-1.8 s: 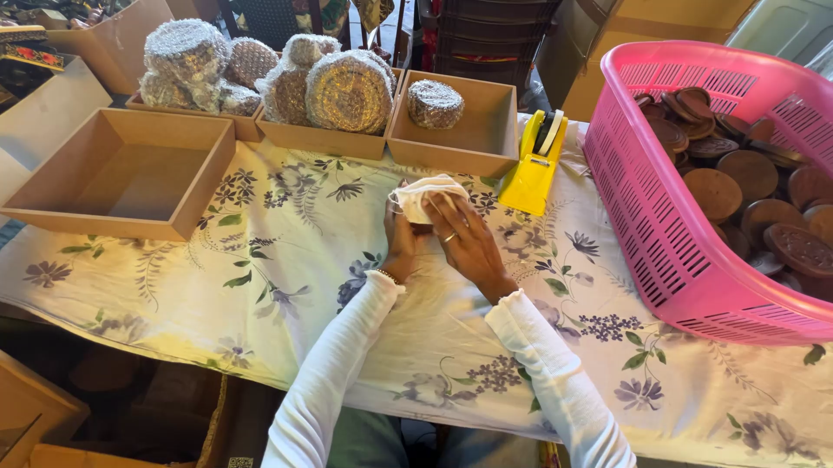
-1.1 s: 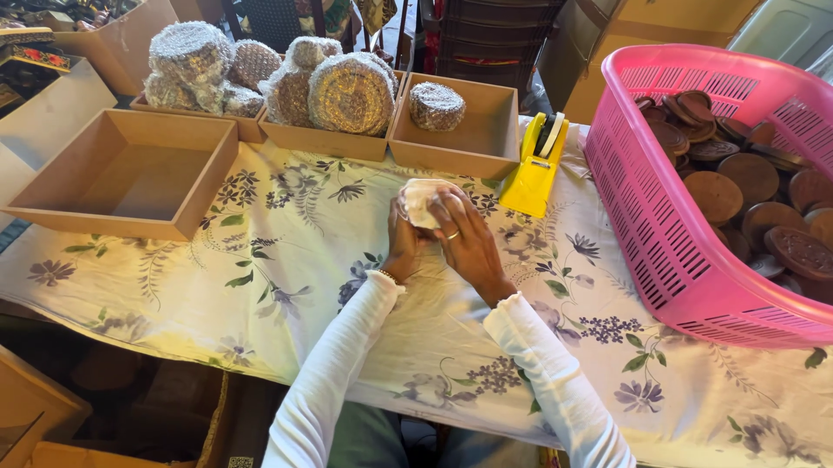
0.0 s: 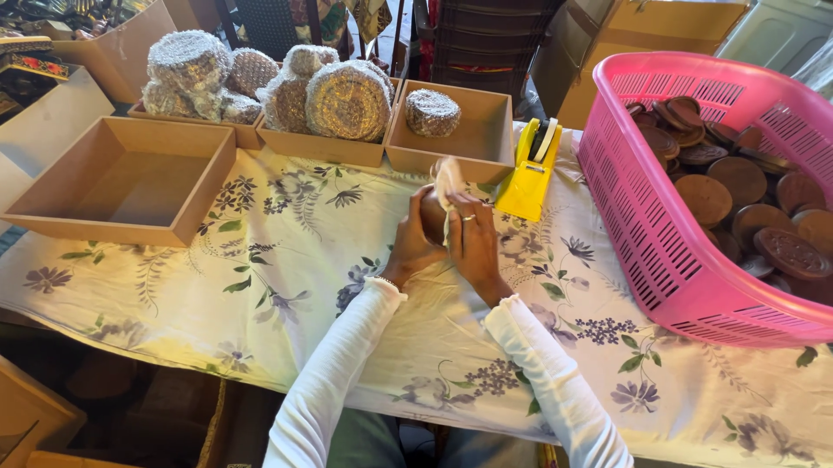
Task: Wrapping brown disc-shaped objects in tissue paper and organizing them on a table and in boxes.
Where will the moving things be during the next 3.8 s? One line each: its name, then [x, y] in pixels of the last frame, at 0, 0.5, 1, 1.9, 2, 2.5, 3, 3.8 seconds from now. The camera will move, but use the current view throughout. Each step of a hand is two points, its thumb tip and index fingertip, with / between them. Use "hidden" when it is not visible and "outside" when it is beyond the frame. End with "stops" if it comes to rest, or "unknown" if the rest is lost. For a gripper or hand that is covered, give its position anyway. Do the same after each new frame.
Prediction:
round brown wooden holder: [435, 216] [426, 205] [455, 212] [434, 204] [441, 208] [450, 227] [434, 229] [439, 230]
white wiping cloth: [448, 189] [456, 193] [464, 223] [468, 213] [477, 211] [473, 203] [431, 210] [427, 213]
left hand: [457, 242]/[430, 185] [422, 199]/[417, 190] [451, 219]/[438, 197] [454, 220]/[406, 173] [464, 230]/[414, 177] [466, 255]/[448, 209] [459, 241]/[447, 229] [447, 244]/[441, 242]
right hand: [455, 212]/[452, 194] [457, 216]/[459, 204] [479, 213]/[469, 216] [475, 215]/[455, 222] [486, 211]/[464, 206] [486, 196]/[467, 205] [426, 243]/[432, 221] [436, 230]/[440, 216]

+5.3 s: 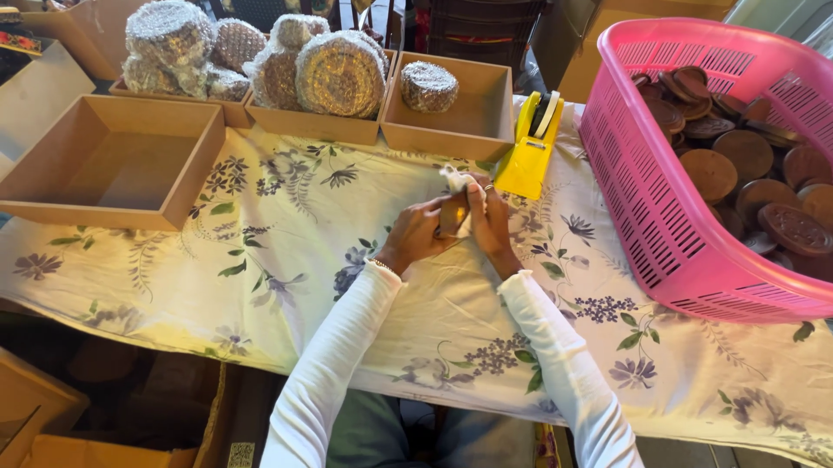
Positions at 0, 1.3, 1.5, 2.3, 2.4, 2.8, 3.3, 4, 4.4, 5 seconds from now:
round brown wooden holder: [454, 213] [436, 223] [436, 226] [443, 228] [452, 228] [443, 228] [451, 227] [439, 206] [456, 226] [446, 219]
white wiping cloth: [463, 192] [437, 204] [442, 213] [436, 218] [451, 208] [442, 213] [451, 210] [462, 185] [472, 194] [459, 187]
left hand: [458, 229]/[460, 203] [434, 229]/[428, 214] [447, 241]/[433, 218] [442, 243]/[439, 236] [450, 240]/[445, 229] [440, 247]/[433, 244] [450, 244]/[442, 239] [437, 241]/[430, 237] [467, 254]/[459, 237] [456, 250]/[449, 231]
right hand: [474, 185]/[466, 175] [422, 228]/[420, 202] [451, 199]/[449, 192] [436, 210]/[439, 205] [460, 193]/[456, 193] [448, 205]/[451, 206] [461, 196]/[454, 193] [469, 198]/[463, 193] [496, 187]/[478, 191] [479, 187]/[464, 198]

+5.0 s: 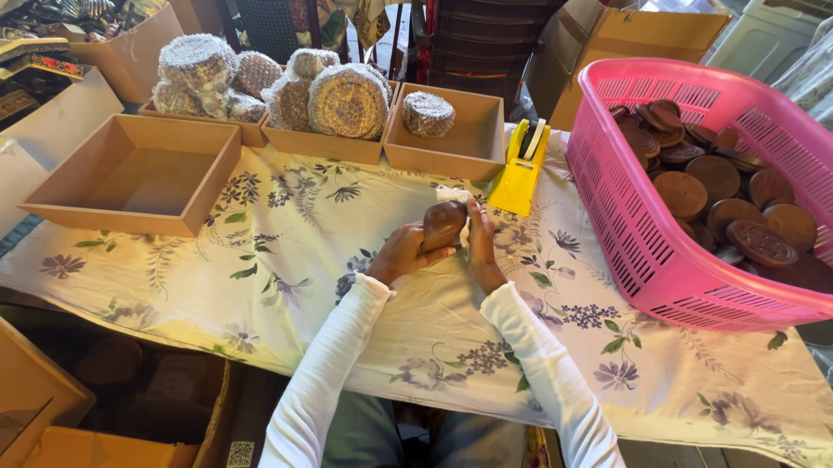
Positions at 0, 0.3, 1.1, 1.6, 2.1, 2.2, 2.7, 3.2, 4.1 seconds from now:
round brown wooden holder: [444, 225] [448, 225] [445, 224] [436, 226] [446, 223] [438, 223] [443, 227] [428, 228] [428, 243]
white wiping cloth: [457, 200] [475, 201] [447, 206] [439, 213] [468, 204] [459, 201] [455, 216] [429, 206] [421, 226]
left hand: [453, 253]/[446, 237] [456, 249]/[435, 211] [447, 248]/[437, 227] [445, 243]/[435, 207] [455, 244]/[439, 206] [446, 240]/[435, 204] [460, 243]/[445, 209] [443, 242]/[438, 222] [445, 250]/[441, 240]
right hand: [475, 201]/[461, 211] [493, 198]/[477, 202] [447, 203]/[447, 195] [447, 207]/[452, 197] [481, 197]/[469, 207] [466, 203]/[467, 193] [471, 201]/[461, 197] [434, 218]/[436, 197] [433, 221]/[429, 203]

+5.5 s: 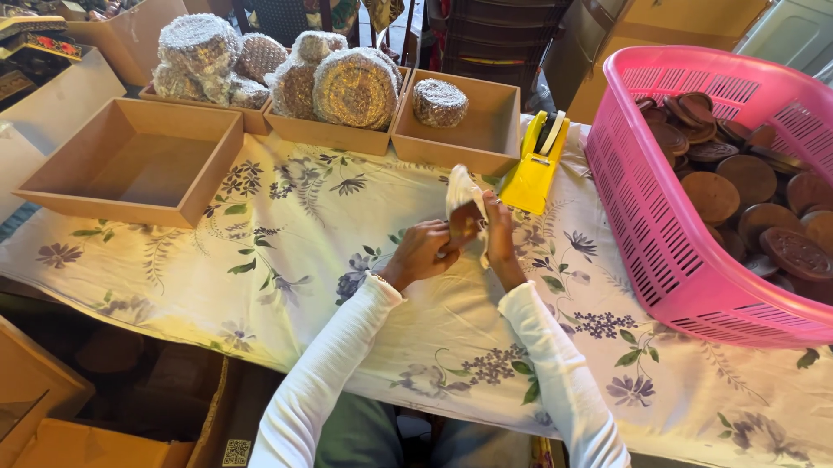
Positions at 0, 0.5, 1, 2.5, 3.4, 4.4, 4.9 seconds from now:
round brown wooden holder: [463, 225] [449, 236] [432, 219] [428, 227] [425, 221] [440, 225] [445, 218]
white wiping cloth: [463, 195] [428, 220] [424, 200] [418, 206] [414, 195] [447, 194] [462, 202]
left hand: [457, 250]/[451, 246] [463, 253]/[455, 245] [439, 220]/[454, 213] [424, 208]/[446, 203] [425, 203]/[442, 208] [426, 201]/[442, 227] [446, 218]/[455, 228]
right hand: [488, 195]/[471, 204] [440, 225]/[439, 207] [446, 215]/[438, 188] [428, 226]/[426, 198] [432, 224]/[433, 197] [452, 215]/[462, 181] [464, 219]/[474, 184]

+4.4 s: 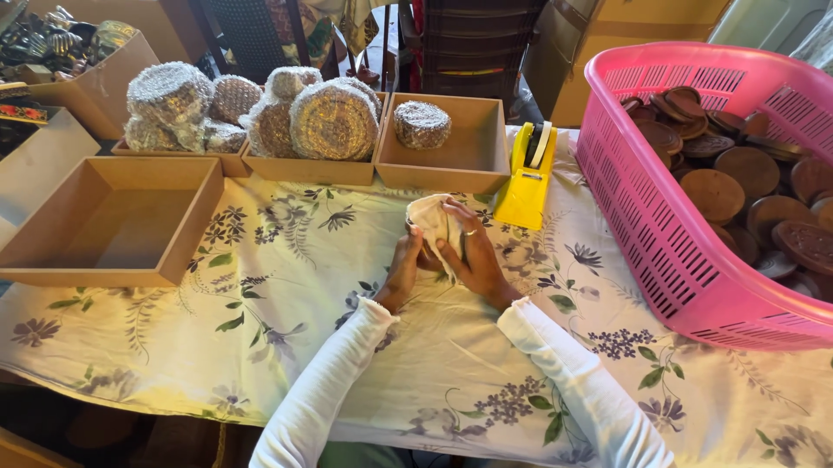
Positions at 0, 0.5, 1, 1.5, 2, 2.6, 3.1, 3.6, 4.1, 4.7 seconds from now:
round brown wooden holder: [431, 250] [435, 243] [434, 247] [434, 253] [439, 256] [465, 257] [447, 262] [453, 245] [448, 233] [436, 225]
white wiping cloth: [433, 221] [450, 225] [452, 227] [439, 230] [437, 227] [465, 225] [420, 254] [467, 217] [479, 230] [467, 224]
left hand: [413, 227]/[433, 250] [435, 244]/[446, 252] [428, 239]/[444, 247] [440, 251]/[448, 260] [417, 240]/[448, 253] [486, 301]/[463, 280] [452, 265]/[448, 251] [475, 286]/[466, 261] [456, 250]/[457, 248] [429, 228]/[426, 217]
right hand: [441, 242]/[447, 206] [454, 242]/[461, 206] [453, 241]/[461, 208] [434, 264]/[451, 210] [455, 239]/[449, 209] [479, 223]/[468, 227] [422, 260]/[425, 247] [494, 218]/[468, 228] [497, 211]/[469, 223] [480, 231]/[465, 221]

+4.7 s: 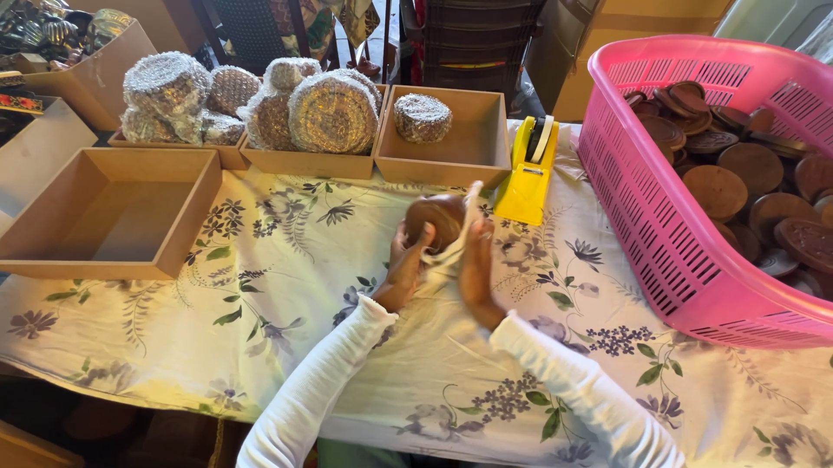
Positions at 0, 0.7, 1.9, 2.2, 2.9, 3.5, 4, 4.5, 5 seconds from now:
round brown wooden holder: [435, 222] [444, 242] [414, 239] [409, 225] [417, 226] [415, 224] [430, 234] stops
white wiping cloth: [466, 221] [461, 225] [410, 204] [419, 227] [430, 241] [418, 250] [435, 255] [419, 258] [423, 258]
left hand: [428, 225]/[425, 214] [462, 270]/[439, 205] [380, 217]/[426, 221] [381, 210]/[416, 207] [396, 213]/[424, 211] [395, 213]/[430, 213] [419, 225]/[444, 223] [406, 215]/[432, 213] [416, 223]/[442, 225]
right hand: [479, 228]/[465, 218] [482, 213]/[462, 236] [415, 252]/[426, 193] [408, 268]/[414, 241] [422, 268]/[427, 251] [421, 264]/[423, 232] [452, 252]/[444, 242] [431, 257]/[427, 248] [431, 257]/[431, 247]

